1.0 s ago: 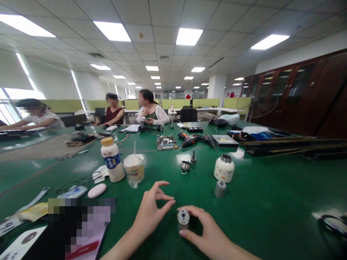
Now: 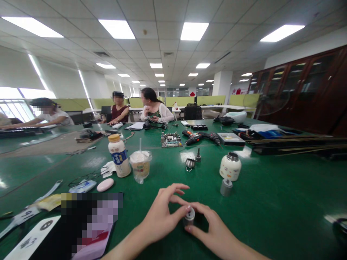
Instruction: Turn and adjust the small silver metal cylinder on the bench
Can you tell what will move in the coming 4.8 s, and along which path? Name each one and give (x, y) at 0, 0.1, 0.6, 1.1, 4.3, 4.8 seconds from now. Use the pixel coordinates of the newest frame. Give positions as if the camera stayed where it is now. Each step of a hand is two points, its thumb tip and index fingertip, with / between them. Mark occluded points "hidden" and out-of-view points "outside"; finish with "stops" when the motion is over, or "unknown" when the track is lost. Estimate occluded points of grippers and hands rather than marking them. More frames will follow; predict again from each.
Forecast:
left hand: (189, 205)/(188, 189) (187, 199)/(185, 187) (187, 204)/(187, 184) (184, 201)/(182, 185) unknown
right hand: (187, 227)/(184, 208) (187, 228)/(183, 210) (187, 228)/(184, 210) (187, 228)/(184, 210) (192, 209)/(186, 208) (197, 194)/(192, 192)

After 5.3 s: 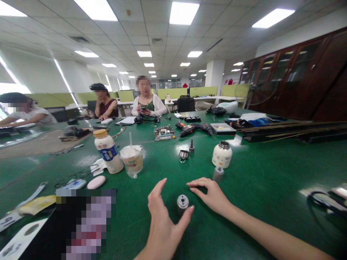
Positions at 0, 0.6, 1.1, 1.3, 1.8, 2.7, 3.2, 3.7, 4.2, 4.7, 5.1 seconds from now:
left hand: (181, 201)/(169, 184) (188, 209)/(185, 198) (186, 209)/(185, 199) (187, 210)/(185, 196) (188, 210)/(185, 197) (187, 210)/(186, 197) (186, 210)/(186, 197) (187, 211)/(185, 197) stops
right hand: (191, 187)/(187, 184) (185, 196)/(179, 195) (184, 199)/(177, 196) (188, 190)/(185, 186) (191, 183)/(190, 182) (183, 197)/(180, 199) (183, 196)/(183, 191) (191, 184)/(192, 184) (186, 190)/(186, 191) (186, 197)/(183, 200) (185, 194)/(188, 192)

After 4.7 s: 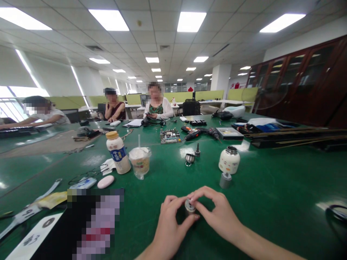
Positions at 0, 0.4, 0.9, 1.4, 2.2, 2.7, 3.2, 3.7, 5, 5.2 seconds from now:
right hand: (194, 201)/(190, 204) (192, 198)/(195, 196) (198, 188)/(199, 189) (196, 191)/(197, 193) (193, 202)/(192, 197) (197, 193)/(198, 192) (193, 196)/(194, 199) (193, 203)/(191, 207) (198, 195)/(198, 193) (195, 193)/(196, 192)

